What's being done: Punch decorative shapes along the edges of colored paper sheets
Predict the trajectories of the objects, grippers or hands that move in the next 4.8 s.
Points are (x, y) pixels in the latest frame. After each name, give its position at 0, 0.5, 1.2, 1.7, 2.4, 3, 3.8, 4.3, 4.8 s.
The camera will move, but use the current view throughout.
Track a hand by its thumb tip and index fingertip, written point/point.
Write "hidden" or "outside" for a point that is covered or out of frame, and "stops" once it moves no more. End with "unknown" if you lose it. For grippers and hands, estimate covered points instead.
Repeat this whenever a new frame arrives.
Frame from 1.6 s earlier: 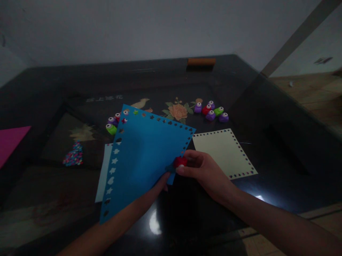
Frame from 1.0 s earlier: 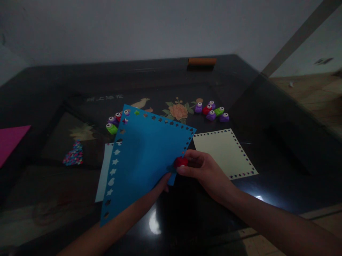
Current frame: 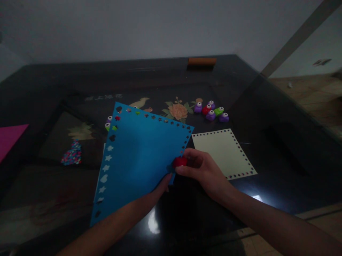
left hand: (167, 178)/(166, 184) (166, 175)/(158, 189) (164, 174)/(161, 187) (165, 174)/(161, 185) (164, 171)/(159, 189) (167, 174)/(160, 191) (167, 171)/(161, 190) (167, 174)/(158, 190) (166, 175)/(165, 181)

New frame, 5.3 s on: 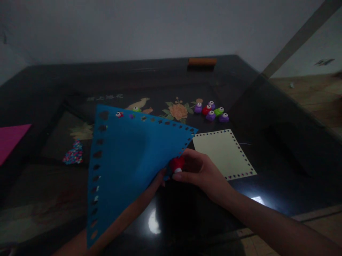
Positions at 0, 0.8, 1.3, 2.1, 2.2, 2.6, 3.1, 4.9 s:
bright blue paper sheet: (133, 156) (159, 225) (160, 226) (160, 229) (160, 229) (160, 229) (165, 230) (173, 199)
red craft punch: (177, 164) (175, 188) (177, 194) (181, 202) (180, 202) (180, 203) (182, 199) hidden
right hand: (172, 180)/(172, 160) (184, 196)/(177, 188) (189, 207)/(181, 198) (190, 206)/(182, 202) (192, 210)/(184, 206) (190, 209)/(181, 207) (194, 209)/(185, 203) (186, 163)/(184, 150)

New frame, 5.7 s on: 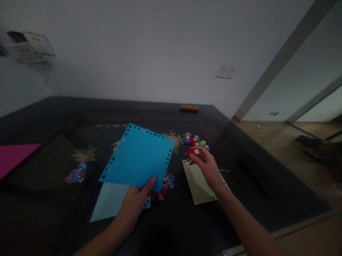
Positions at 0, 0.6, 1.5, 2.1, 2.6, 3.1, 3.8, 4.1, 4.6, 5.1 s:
bright blue paper sheet: (141, 157) (144, 158) (146, 157) (146, 156) (148, 157) (154, 158) (162, 170) (168, 165) stops
left hand: (157, 176)/(162, 186) (158, 178)/(162, 186) (161, 184)/(163, 190) (163, 186)/(165, 190) (163, 185)/(164, 191) (163, 183)/(164, 190) (169, 211)/(167, 246) (160, 184)/(162, 189) (160, 185)/(160, 189) (160, 188)/(160, 193)
right hand: (189, 154)/(191, 150) (195, 153)/(196, 148) (171, 177)/(174, 177) (172, 176)/(175, 178) (171, 177)/(175, 179) (172, 177)/(175, 179) (171, 174)/(175, 179) (168, 180)/(173, 189) (166, 187)/(167, 191) (164, 189)/(165, 194)

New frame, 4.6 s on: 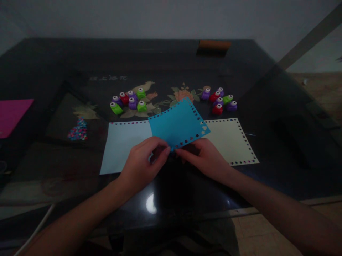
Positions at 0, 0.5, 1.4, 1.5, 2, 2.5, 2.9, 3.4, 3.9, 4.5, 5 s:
bright blue paper sheet: (178, 124) (178, 124) (173, 124) (173, 124) (172, 126) (176, 124) (198, 118) (201, 117) (202, 118) (202, 117) (198, 118)
left hand: (168, 149)/(167, 153) (167, 151)/(168, 156) (167, 155)/(169, 160) (167, 155)/(169, 160) (167, 155)/(168, 161) (166, 151)/(167, 156) (163, 144)/(163, 146) (170, 147)/(171, 149) (168, 152)/(170, 151) (167, 151)/(170, 149) (168, 143)/(172, 137)
right hand: (175, 151)/(176, 155) (173, 154)/(174, 158) (174, 155)/(175, 157) (174, 154)/(175, 157) (172, 154)/(177, 157) (175, 147)/(180, 152) (198, 125)/(199, 124) (199, 126)/(200, 127) (198, 127)/(198, 128) stops

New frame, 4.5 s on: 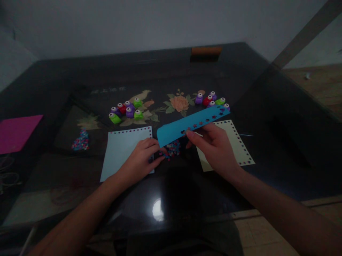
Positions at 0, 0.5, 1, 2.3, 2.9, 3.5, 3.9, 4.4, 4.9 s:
bright blue paper sheet: (189, 124) (188, 124) (163, 129) (174, 135) (229, 136) (225, 144) (223, 144) stops
left hand: (163, 156)/(166, 154) (163, 149)/(167, 143) (147, 133)/(151, 128) (152, 139)/(158, 137) (190, 166)/(198, 162) (200, 169)/(204, 153) stops
right hand: (186, 133)/(186, 134) (186, 135)/(185, 134) (173, 151)/(170, 147) (193, 124)/(196, 123) (248, 130)/(247, 121) (238, 135)/(239, 126) stops

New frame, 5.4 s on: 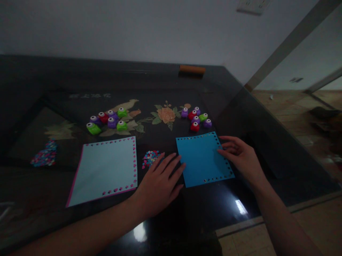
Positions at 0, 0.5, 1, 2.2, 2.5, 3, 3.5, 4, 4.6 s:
left hand: (182, 185)/(187, 166) (182, 184)/(187, 166) (182, 184)/(188, 167) (180, 184)/(190, 166) (137, 162)/(148, 151) (96, 145)/(105, 139) (105, 163)/(103, 140) (105, 163)/(103, 142) (93, 152)/(92, 143)
right hand: (217, 150)/(219, 139) (218, 149)/(220, 139) (219, 149)/(219, 141) (220, 149)/(218, 142) (220, 148)/(219, 142) (222, 142)/(220, 138) (134, 149)/(134, 134) (131, 155)/(130, 138) (132, 154)/(135, 147)

